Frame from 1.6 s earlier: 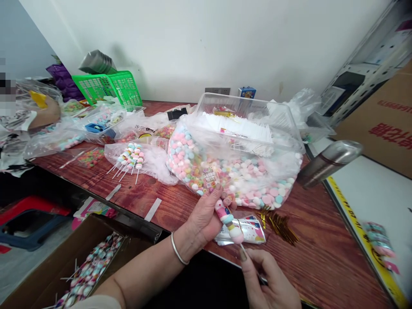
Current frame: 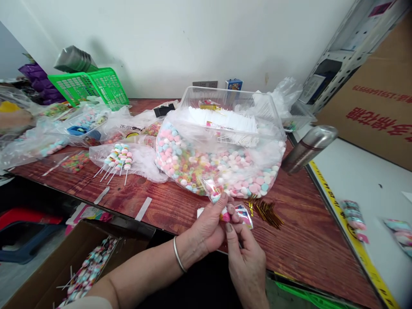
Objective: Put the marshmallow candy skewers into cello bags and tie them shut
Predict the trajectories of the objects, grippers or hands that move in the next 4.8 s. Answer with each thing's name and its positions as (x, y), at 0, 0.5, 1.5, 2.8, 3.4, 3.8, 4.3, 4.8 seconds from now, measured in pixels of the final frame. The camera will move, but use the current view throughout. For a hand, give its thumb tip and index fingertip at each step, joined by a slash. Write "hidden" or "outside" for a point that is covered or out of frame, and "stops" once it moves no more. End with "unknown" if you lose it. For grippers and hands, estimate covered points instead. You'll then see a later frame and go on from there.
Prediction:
printed clear cello bag: (216, 197) (213, 202) (232, 199) (238, 202) (247, 206) (243, 193) (245, 201) (245, 195)
marshmallow candy skewer: (220, 205) (214, 203) (232, 199) (239, 202) (246, 206) (242, 195) (243, 202) (243, 197)
gold twist tie: hidden hidden hidden (281, 235) (230, 215) (230, 204) (228, 207) (227, 207)
left hand: (226, 192)/(230, 198) (218, 182)/(218, 185) (242, 216)/(249, 217) (220, 203)/(228, 208) (229, 213)/(235, 212) (235, 206)/(235, 207) (225, 211)/(234, 206) (225, 207)/(234, 202)
right hand: (229, 227)/(226, 235) (236, 235)/(227, 249) (240, 220)/(234, 218) (284, 236)/(281, 240) (235, 216)/(234, 221) (233, 207)/(238, 204) (230, 209)/(228, 214) (227, 209)/(226, 211)

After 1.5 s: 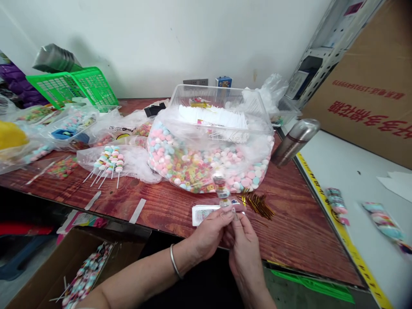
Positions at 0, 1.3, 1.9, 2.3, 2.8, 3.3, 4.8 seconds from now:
printed clear cello bag: (223, 194) (229, 196) (238, 200) (234, 188) (236, 195) (236, 190) hidden
marshmallow candy skewer: (223, 194) (230, 197) (237, 200) (233, 189) (234, 196) (234, 192) hidden
gold twist tie: hidden (271, 225) (223, 210) (222, 200) (221, 203) (219, 203) hidden
left hand: (233, 210)/(240, 210) (212, 199)/(220, 203) (221, 208)/(227, 207) (226, 201)/(227, 202) (217, 206)/(226, 201) (217, 203)/(226, 197) unknown
right hand: (232, 214)/(227, 212) (274, 226)/(271, 229) (227, 210)/(226, 216) (225, 202)/(230, 198) (222, 204)/(221, 209) (219, 205)/(219, 206) unknown

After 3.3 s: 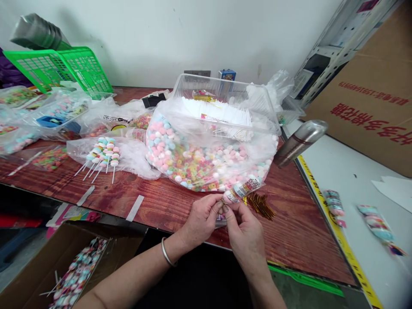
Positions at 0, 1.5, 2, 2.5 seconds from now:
printed clear cello bag: (242, 191) hidden (68, 233) hidden
marshmallow candy skewer: (239, 192) hidden (68, 233) hidden

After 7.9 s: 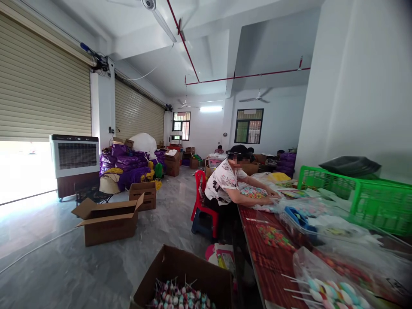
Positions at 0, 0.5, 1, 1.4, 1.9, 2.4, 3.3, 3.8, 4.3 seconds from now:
printed clear cello bag: hidden hidden hidden hidden hidden hidden (273, 292) (267, 288) (282, 298)

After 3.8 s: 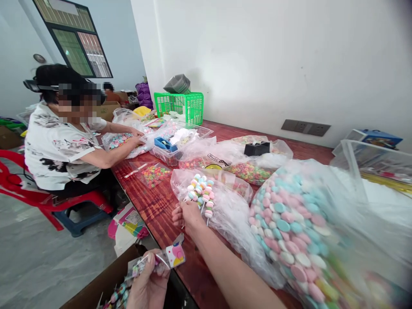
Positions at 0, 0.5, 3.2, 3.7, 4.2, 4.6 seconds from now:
printed clear cello bag: (158, 261) (172, 260) hidden hidden hidden hidden
left hand: (153, 253)/(156, 254) (168, 253)/(169, 255) unknown
right hand: (176, 198)/(174, 200) (229, 232)/(228, 244) unknown

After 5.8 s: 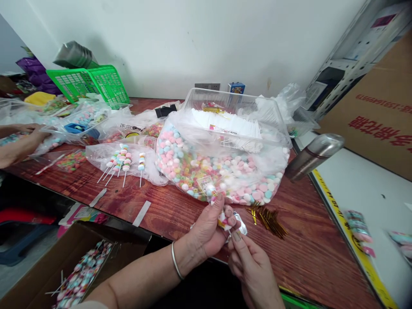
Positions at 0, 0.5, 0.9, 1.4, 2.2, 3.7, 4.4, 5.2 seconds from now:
printed clear cello bag: (216, 203) (212, 204) (223, 210) (229, 200) (240, 211) (263, 214) (246, 209) (257, 213)
marshmallow candy skewer: (220, 211) (216, 210) (223, 210) (231, 202) (240, 213) (263, 214) (246, 209) (257, 213)
gold twist tie: hidden hidden hidden hidden hidden (250, 217) (261, 219) hidden
gold twist tie: hidden hidden hidden hidden hidden (301, 222) (298, 224) (241, 214)
left hand: (221, 193)/(229, 201) (216, 189)/(223, 196) (232, 206)/(241, 214) (240, 220)/(250, 217) (243, 230)/(250, 233) (236, 211)/(242, 216) (226, 210)/(231, 214) (234, 216)/(242, 214)
right hand: (233, 232)/(229, 249) (232, 242)/(230, 247) (233, 226)/(229, 226) (241, 223)/(237, 227) (246, 237)/(237, 251) (257, 230)/(253, 236) (305, 235)/(302, 229) (244, 220)/(240, 228)

